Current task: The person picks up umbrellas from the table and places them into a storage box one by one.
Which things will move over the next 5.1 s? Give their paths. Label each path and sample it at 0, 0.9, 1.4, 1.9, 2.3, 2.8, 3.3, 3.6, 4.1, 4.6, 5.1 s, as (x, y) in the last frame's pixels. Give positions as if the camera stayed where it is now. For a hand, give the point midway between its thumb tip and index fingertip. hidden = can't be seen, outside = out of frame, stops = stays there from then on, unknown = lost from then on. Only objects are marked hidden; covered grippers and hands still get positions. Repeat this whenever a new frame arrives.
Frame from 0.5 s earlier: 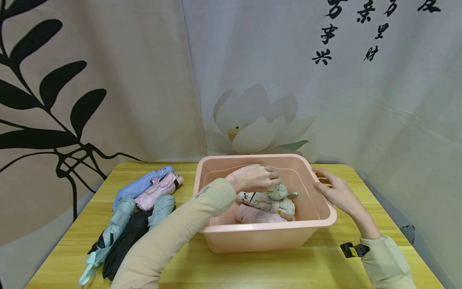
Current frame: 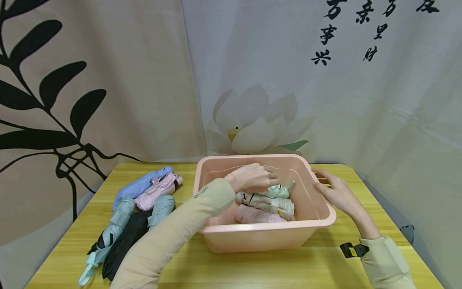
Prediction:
light blue folded umbrella: (162, 214) (162, 214) (162, 214) (162, 214) (162, 214) (162, 213) (164, 212) (166, 212) (169, 205) (170, 194) (174, 184)

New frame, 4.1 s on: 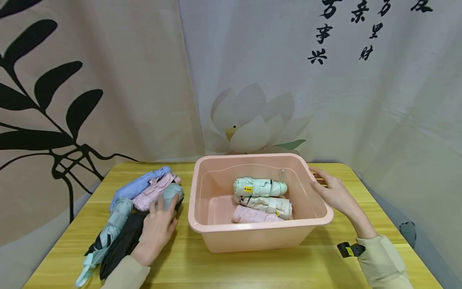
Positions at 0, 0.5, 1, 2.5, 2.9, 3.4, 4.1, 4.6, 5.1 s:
light blue folded umbrella: (166, 202) (166, 191) (167, 180) (188, 160) (205, 155) (224, 151) (247, 157) (254, 153) (273, 156)
left hand: (173, 206) (172, 195) (170, 185) (195, 161) (210, 157) (228, 153) (248, 158) (258, 158) (275, 161)

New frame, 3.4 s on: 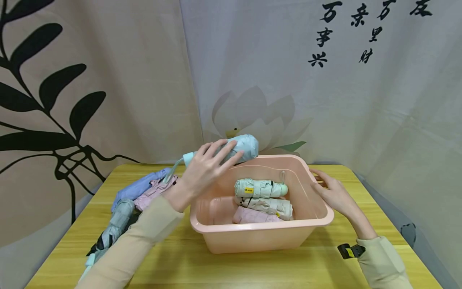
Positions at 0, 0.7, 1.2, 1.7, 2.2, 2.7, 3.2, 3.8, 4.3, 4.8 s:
light blue folded umbrella: (226, 153) (249, 157) (256, 154) (274, 157) (277, 167) (277, 173) (276, 175) (276, 178) (276, 182) (276, 195)
left hand: (229, 154) (250, 159) (259, 159) (276, 162) (280, 171) (279, 177) (277, 178) (280, 184) (280, 189) (281, 189)

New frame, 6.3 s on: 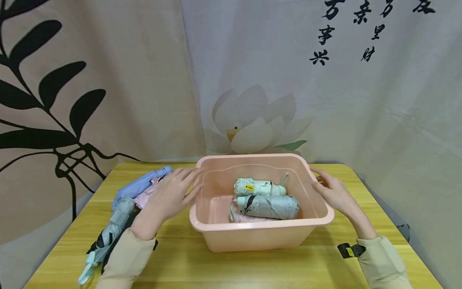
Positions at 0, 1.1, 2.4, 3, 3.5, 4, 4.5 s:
black folded umbrella: (129, 223) (136, 229) (144, 227) (150, 220) (150, 202) (153, 185) (166, 169)
left hand: (200, 178) (144, 228) (143, 231) (149, 222) (152, 208) (153, 191) (166, 178)

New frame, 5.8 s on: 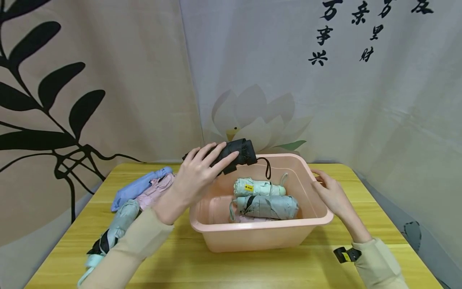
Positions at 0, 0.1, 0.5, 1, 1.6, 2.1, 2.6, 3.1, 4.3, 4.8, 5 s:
black folded umbrella: (224, 157) (227, 157) (240, 157) (256, 158) (271, 165) (272, 172) (273, 182) (265, 186) stops
left hand: (225, 159) (227, 158) (241, 162) (256, 162) (272, 170) (274, 177) (272, 179) (266, 177) (171, 172) (136, 203) (130, 212)

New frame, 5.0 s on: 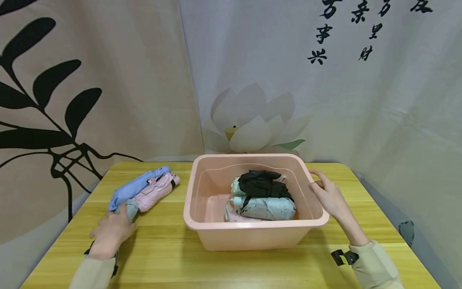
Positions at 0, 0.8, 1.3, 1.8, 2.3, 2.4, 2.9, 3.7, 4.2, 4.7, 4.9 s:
light blue umbrella with black lining: (124, 218) (121, 225) (121, 224) (122, 221) (124, 215) (125, 213) (131, 204) (144, 187) (162, 174) (181, 165) (189, 162)
left hand: (128, 211) (123, 215) (123, 216) (127, 214) (132, 207) (134, 205) (142, 196) (159, 182) (176, 173) (193, 161) (201, 158)

